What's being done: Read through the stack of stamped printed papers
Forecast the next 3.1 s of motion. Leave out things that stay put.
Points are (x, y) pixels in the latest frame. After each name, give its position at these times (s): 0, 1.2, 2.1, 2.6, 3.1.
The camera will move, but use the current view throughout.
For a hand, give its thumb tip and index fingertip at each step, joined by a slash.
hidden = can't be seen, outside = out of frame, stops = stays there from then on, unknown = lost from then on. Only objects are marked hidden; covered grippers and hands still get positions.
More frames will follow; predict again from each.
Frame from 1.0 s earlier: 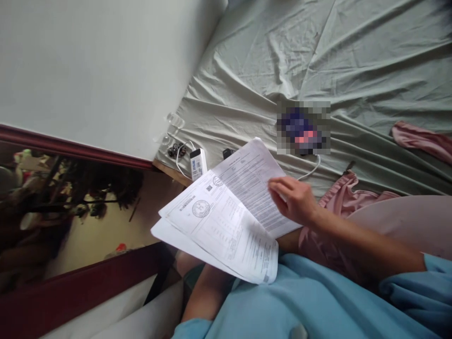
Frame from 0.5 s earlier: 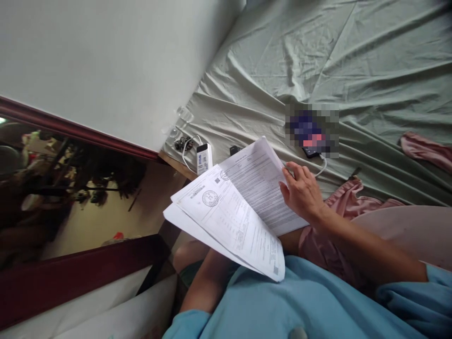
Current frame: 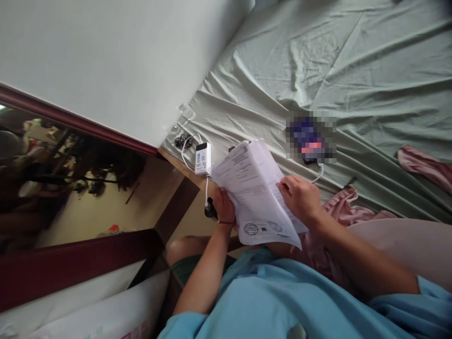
stack of stamped printed papers: (256, 196) (256, 193) (255, 193) (243, 202) (257, 194)
right hand: (280, 183)/(282, 188) (283, 180)/(283, 185) (274, 197)/(277, 199) (269, 237)/(261, 233) (272, 196)/(267, 198)

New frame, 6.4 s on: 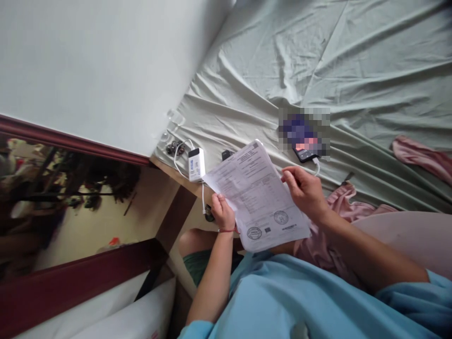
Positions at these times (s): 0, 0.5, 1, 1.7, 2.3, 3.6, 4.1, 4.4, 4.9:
stack of stamped printed papers: (257, 198) (256, 198) (256, 198) (256, 199) (255, 198) (255, 196) (267, 206) (267, 205) (267, 209)
left hand: (220, 195)/(224, 198) (219, 196)/(223, 200) (219, 196)/(223, 198) (221, 195)/(223, 195) (220, 196)/(223, 195) (213, 199)/(218, 198) (221, 201)/(227, 204) (222, 193)/(226, 190) (225, 181)/(218, 169)
right hand: (284, 175)/(281, 176) (282, 180)/(279, 178) (282, 181)/(276, 177) (279, 186)/(272, 183) (278, 190)/(274, 187) (278, 185)/(277, 168) (280, 177)/(281, 185) (281, 178)/(282, 185) (278, 180)/(278, 187)

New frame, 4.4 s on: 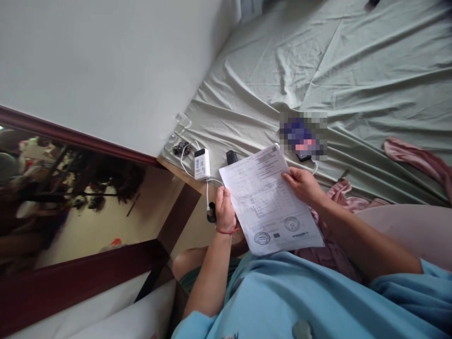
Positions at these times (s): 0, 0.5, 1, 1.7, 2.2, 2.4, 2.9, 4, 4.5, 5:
stack of stamped printed papers: (268, 200) (269, 203) (269, 205) (270, 207) (272, 206) (274, 206) (274, 206) (273, 200) (275, 201) (280, 207)
left hand: (227, 188)/(230, 187) (230, 177)/(223, 166) (233, 179)/(227, 170) (232, 181)/(224, 166) (236, 182)/(229, 165) (236, 182)/(233, 168) (235, 183)/(232, 173) unknown
right hand: (281, 174)/(282, 182) (279, 176)/(278, 183) (281, 173)/(286, 181) (280, 174)/(286, 181) (282, 171)/(285, 179) (284, 168)/(288, 177) (284, 168)/(280, 173) (286, 167)/(292, 176) (287, 168)/(296, 177) (286, 172)/(291, 181)

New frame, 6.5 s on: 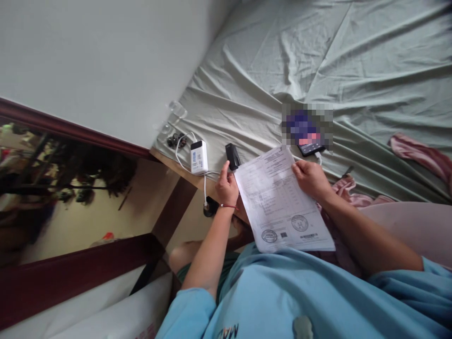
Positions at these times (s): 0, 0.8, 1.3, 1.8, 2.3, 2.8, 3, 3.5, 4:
stack of stamped printed papers: (280, 202) (281, 201) (278, 191) (268, 193) (261, 194) (257, 184) (256, 184) stops
right hand: (293, 165)/(299, 176) (292, 165)/(300, 176) (300, 158)/(301, 170) (289, 163)/(289, 172) (283, 168)/(285, 177) (281, 174)/(280, 177) (281, 173)/(280, 177) (279, 177)/(283, 179) (280, 177)/(282, 179)

